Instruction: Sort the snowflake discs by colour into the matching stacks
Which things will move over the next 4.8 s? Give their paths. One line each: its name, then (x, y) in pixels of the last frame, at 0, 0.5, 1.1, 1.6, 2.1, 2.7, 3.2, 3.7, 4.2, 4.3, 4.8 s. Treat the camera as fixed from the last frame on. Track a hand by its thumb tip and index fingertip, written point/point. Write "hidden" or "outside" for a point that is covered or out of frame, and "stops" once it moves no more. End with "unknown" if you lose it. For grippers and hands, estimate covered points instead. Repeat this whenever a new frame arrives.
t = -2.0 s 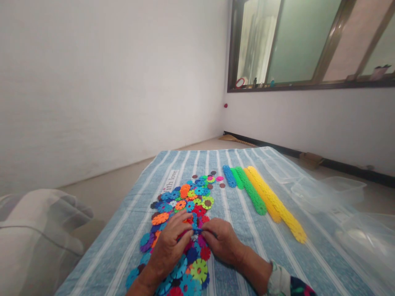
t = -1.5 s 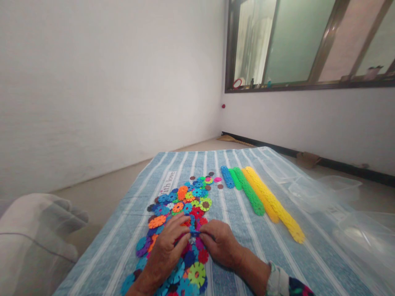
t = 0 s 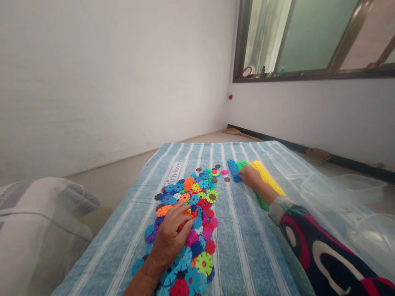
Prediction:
left hand: (190, 221)/(193, 221) (189, 220)/(191, 221) (186, 218)/(189, 219) (186, 218)/(188, 220) (183, 216)/(185, 217) stops
right hand: (241, 173)/(241, 178) (238, 182)/(238, 184) (225, 211)/(227, 214) stops

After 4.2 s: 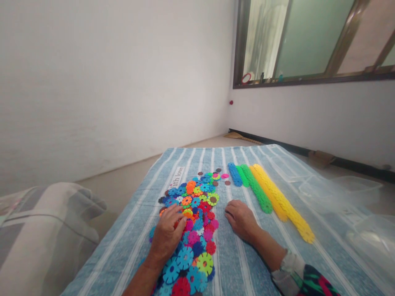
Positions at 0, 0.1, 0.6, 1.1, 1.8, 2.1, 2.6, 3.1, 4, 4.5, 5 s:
small blue snowflake disc: hidden hidden hidden hidden hidden hidden (183, 191) (227, 184) (240, 180) stops
left hand: (184, 217)/(186, 218) (183, 217)/(185, 218) (184, 218)/(186, 219) (189, 221)/(191, 222) (176, 193)/(177, 192) (182, 194)/(179, 192) (180, 191)/(179, 193) (223, 182)/(223, 184) (235, 178)/(238, 179) (234, 180)/(234, 180) (235, 183)/(233, 180)

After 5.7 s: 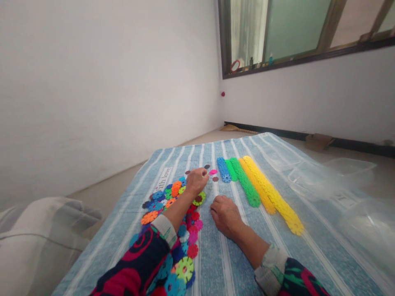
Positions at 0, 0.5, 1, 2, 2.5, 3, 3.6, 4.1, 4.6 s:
left hand: (207, 175)/(207, 176) (159, 193)/(160, 195) (164, 207)/(166, 208) (139, 218)/(143, 218) (150, 219)/(153, 214) (159, 218)/(160, 218) (164, 196)/(165, 196) (171, 193)/(170, 189) (170, 192)/(169, 189)

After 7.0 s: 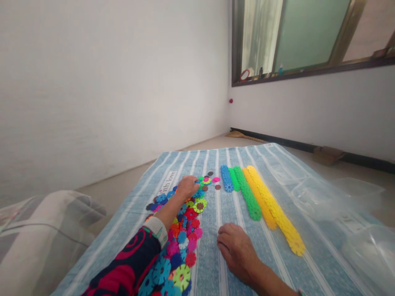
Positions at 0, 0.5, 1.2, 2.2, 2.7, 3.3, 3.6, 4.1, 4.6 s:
small green snowflake disc: hidden hidden (195, 183) (227, 182) (231, 186) (237, 190) stops
left hand: (198, 185)/(200, 183) (191, 190)/(192, 190) (194, 183)/(195, 184) (223, 184)/(226, 185) (237, 186)/(238, 189) (206, 179)/(208, 180) unknown

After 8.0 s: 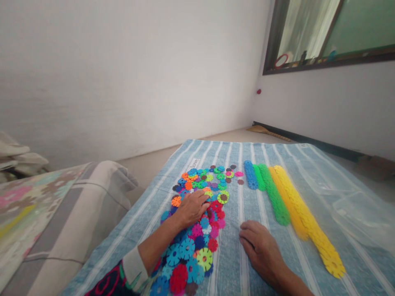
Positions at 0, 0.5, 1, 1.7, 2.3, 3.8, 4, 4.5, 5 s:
left hand: (208, 204)/(209, 202) (198, 192)/(197, 190) (200, 190)/(200, 188) (200, 190)/(201, 189) (203, 185)/(204, 187) (202, 188)/(203, 189) (203, 188)/(206, 187) (207, 186)/(207, 186) (198, 183)/(199, 185)

